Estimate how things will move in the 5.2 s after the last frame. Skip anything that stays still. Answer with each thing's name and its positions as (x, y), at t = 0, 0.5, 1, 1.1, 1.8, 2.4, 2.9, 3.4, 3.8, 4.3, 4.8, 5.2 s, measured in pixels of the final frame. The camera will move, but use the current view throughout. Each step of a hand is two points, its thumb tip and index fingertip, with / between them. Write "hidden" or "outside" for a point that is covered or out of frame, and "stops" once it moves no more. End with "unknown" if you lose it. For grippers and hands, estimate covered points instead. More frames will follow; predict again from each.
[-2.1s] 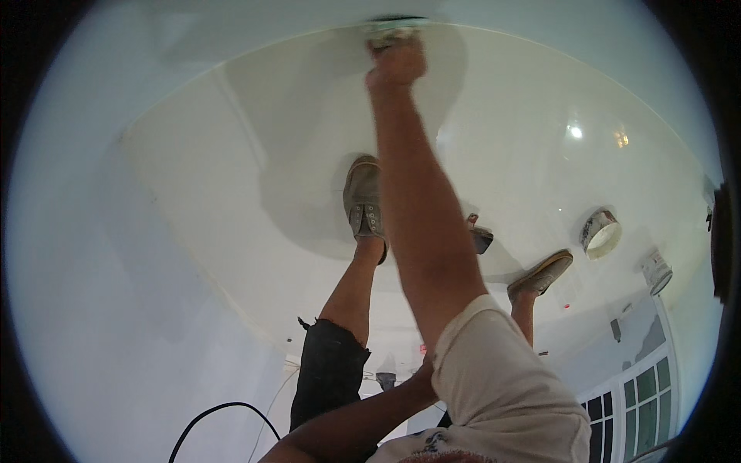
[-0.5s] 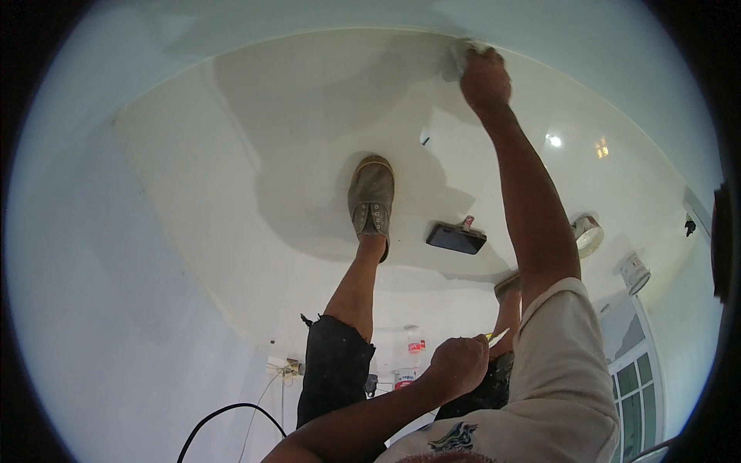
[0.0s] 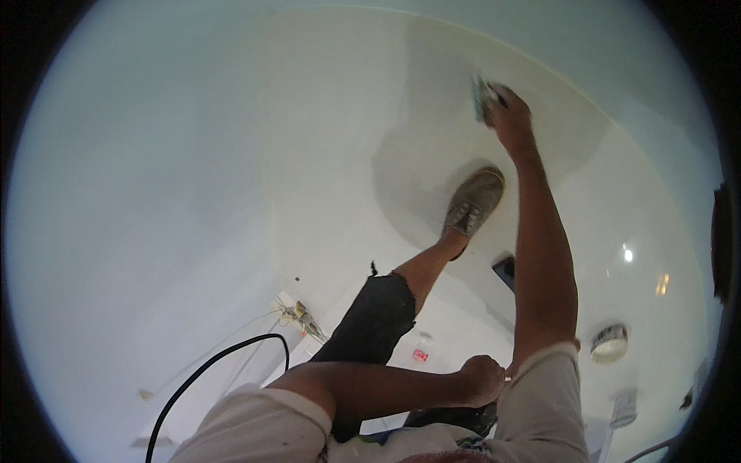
green grout float: (484, 100) (606, 384) (442, 459) (422, 451) (396, 457) outside (398, 431) (410, 444) (444, 421) outside (532, 428) (576, 368)
metal putty knife: (512, 369) (521, 360) outside hidden hidden hidden hidden hidden hidden outside (558, 446) (589, 381)
left hand: (487, 390)/(486, 381) (490, 362)/(491, 355) outside unknown
right hand: (489, 100)/(489, 89) (615, 385)/(611, 378) (446, 460)/(441, 460) (428, 453)/(426, 452) (425, 455)/(422, 453) (362, 462)/(358, 462) (392, 432)/(394, 430) (403, 446)/(405, 441) (433, 424)/(434, 418) outside (531, 434)/(528, 423) (578, 372)/(573, 362)

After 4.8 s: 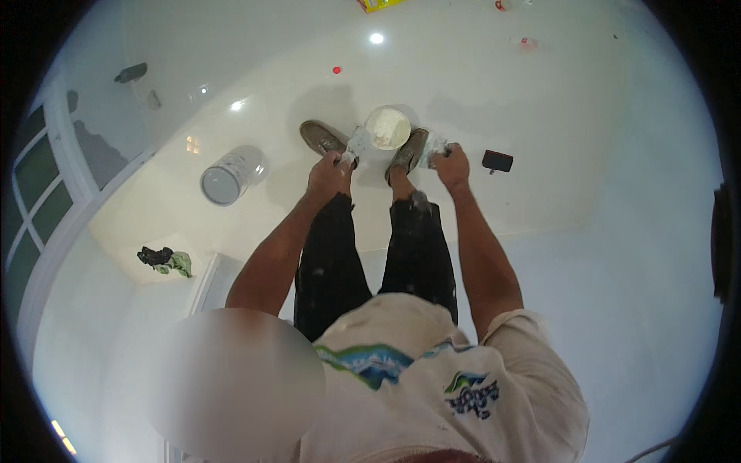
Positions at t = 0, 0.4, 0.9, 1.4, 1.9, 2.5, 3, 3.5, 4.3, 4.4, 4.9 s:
green grout float: (435, 149) (396, 145) (425, 130) (429, 133) (416, 145) (413, 139) (413, 95) (147, 139) (149, 235) (153, 239) (177, 273)
metal putty knife: (353, 148) (367, 149) (361, 122) (367, 133) (366, 122) (327, 132) (190, 229) (185, 328) (212, 300) (214, 298) (212, 290)
open tub of white putty: (388, 127) (388, 127) (388, 127) (388, 127) (385, 135) (349, 138) (197, 200) (170, 299) (198, 276) (200, 275) (197, 262)
left hand: (346, 163)/(339, 159) (364, 152)/(359, 150) (365, 137)/(359, 137) (369, 137)/(362, 138) (367, 142)/(361, 138) (334, 152)/(332, 149) (203, 233)/(206, 227) (182, 316)/(188, 319) (207, 288)/(212, 290) (208, 286)/(214, 287) (206, 278)/(212, 279)
right hand: (436, 153)/(446, 150) (398, 150)/(405, 145) (428, 128)/(427, 126) (432, 137)/(431, 131) (421, 137)/(417, 141) (419, 129)/(415, 133) (415, 79)/(411, 90) (136, 133)/(145, 136) (139, 234)/(150, 232) (144, 238)/(155, 236) (170, 275)/(176, 272)

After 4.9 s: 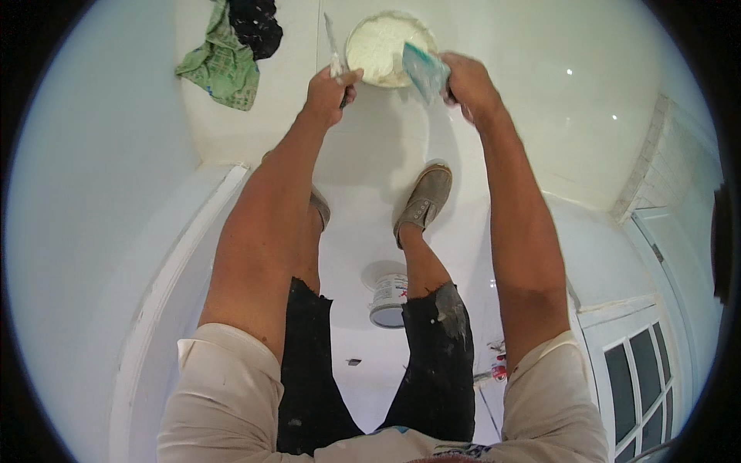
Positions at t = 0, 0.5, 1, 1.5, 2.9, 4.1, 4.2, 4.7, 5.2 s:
green grout float: (425, 73) (376, 69) (373, 71) (366, 61) (433, 154) (480, 175) (488, 168) (493, 150) (495, 162)
metal putty knife: (335, 56) (330, 82) (331, 85) (324, 241) (334, 230) (336, 216) (337, 214) (368, 201) (378, 196)
left hand: (363, 74)/(352, 74) (355, 96)/(351, 94) (350, 96)/(352, 90) (347, 259)/(350, 255) (348, 251)/(348, 249) (349, 241)/(347, 239) (350, 239)/(348, 236) (377, 231)/(375, 226) (389, 224)/(386, 222)
right hand: (436, 58)/(425, 65) (381, 63)/(382, 67) (381, 67)/(377, 68) (373, 52)/(369, 57) (438, 155)/(445, 154) (483, 176)/(482, 174) (490, 174)/(493, 177) (492, 153)/(494, 155) (489, 160)/(486, 167)

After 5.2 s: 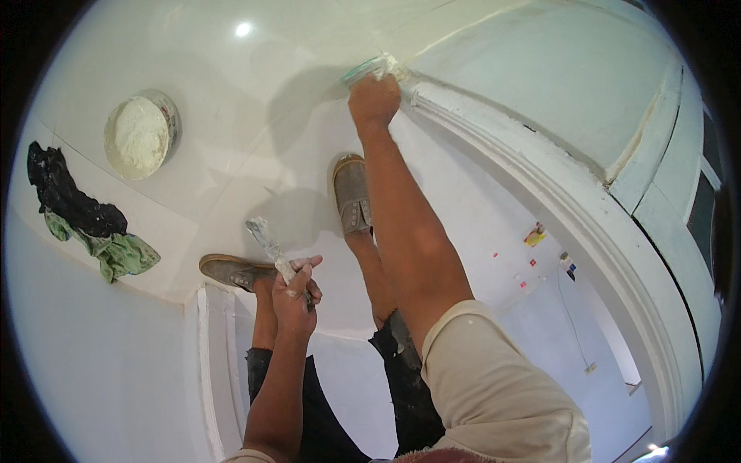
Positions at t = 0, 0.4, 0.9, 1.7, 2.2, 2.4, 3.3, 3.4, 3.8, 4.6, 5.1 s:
green grout float: (370, 69) (369, 65) (366, 69) (373, 59) (385, 60) (365, 57) (351, 45) (364, 52) (379, 56) (293, 124) (251, 160)
metal putty knife: (276, 255) (275, 253) (275, 251) (276, 251) (273, 250) (277, 249) (279, 250) (278, 247) (279, 249) (269, 258) (246, 292)
left hand: (310, 268)/(307, 265) (309, 269)/(308, 266) (308, 269)/(307, 267) (308, 269)/(306, 268) (307, 268)/(306, 266) (311, 267)/(308, 266) (312, 269)/(313, 268) (311, 268)/(311, 267) (313, 270)/(311, 269) (301, 273)/(300, 272) (275, 291)/(274, 291)
right hand: (361, 76)/(367, 84) (365, 68)/(370, 68) (366, 70)/(366, 67) (369, 62)/(376, 58) (380, 55)/(376, 53) (370, 60)/(379, 54) (364, 56)/(370, 48) (369, 59)/(378, 51) (378, 52)/(386, 44) (301, 124)/(304, 117) (262, 158)/(261, 150)

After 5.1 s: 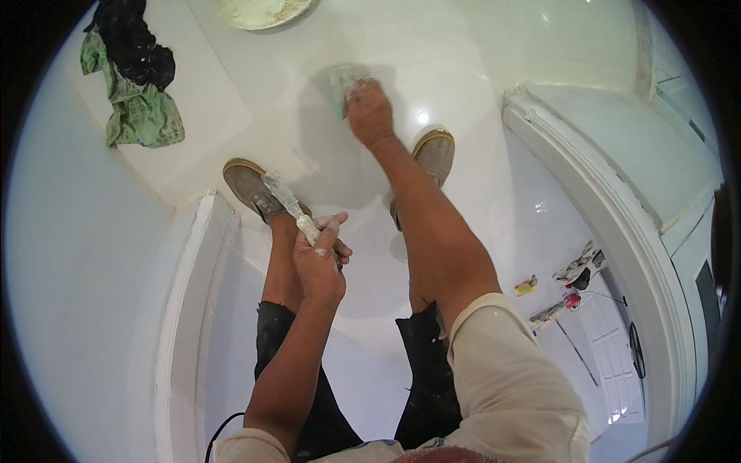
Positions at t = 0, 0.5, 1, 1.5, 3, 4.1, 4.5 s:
green grout float: (346, 89) (300, 115) (275, 131) (307, 151) (340, 215) (272, 89) (279, 104)
metal putty knife: (296, 213) (251, 230) (238, 241) (226, 246) (207, 251) (244, 207) (251, 204)
left hand: (334, 223)/(332, 223) (289, 233)/(285, 231) (267, 237)/(269, 234) (256, 242)/(255, 241) (240, 248)/(241, 243) (272, 205)/(276, 206) (282, 207)/(285, 208)
right hand: (359, 93)/(360, 85) (313, 118)/(319, 102) (285, 130)/(289, 121) (318, 147)/(318, 142) (346, 215)/(346, 211) (282, 86)/(284, 80) (288, 95)/(288, 87)

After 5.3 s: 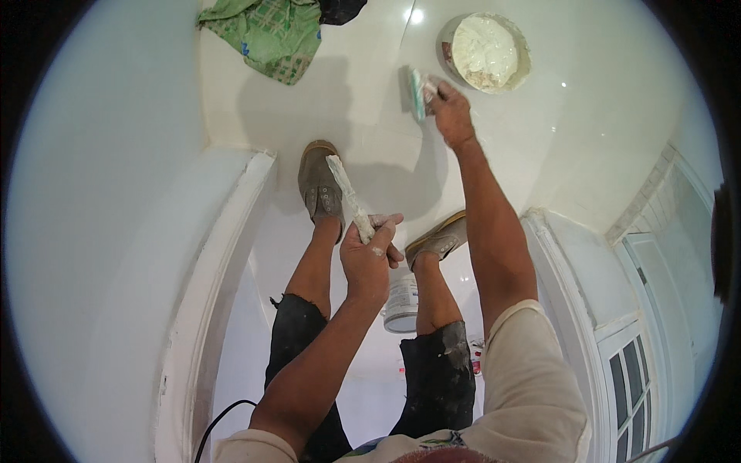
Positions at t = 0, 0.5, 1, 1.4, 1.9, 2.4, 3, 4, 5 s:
green grout float: (418, 94) (414, 18) (394, 40) (415, 15) (384, 191) (480, 106) (405, 55) outside outside
metal putty knife: (353, 203) (365, 198) (349, 200) (342, 199) (329, 198) (329, 179) outside outside outside
black rag: (342, 9) (342, 9) (342, 9) (342, 9) (342, 9) (342, 9) (342, 9) outside (254, 10)
green patterned cloth: (270, 35) (270, 35) (270, 35) (270, 35) (270, 35) (270, 35) (270, 35) (250, 39) (244, 54)
left hand: (391, 223)/(389, 221) (400, 217)/(402, 214) (387, 216)/(385, 217) (382, 217)/(377, 217) (371, 214)/(370, 212) (383, 196)/(377, 192) outside outside (247, 7)/outside
right hand: (424, 97)/(423, 87) (429, 21)/(431, 15) (407, 46)/(406, 36) outside (388, 193)/(386, 190) (495, 103)/(471, 90) (418, 39)/(413, 37) outside outside

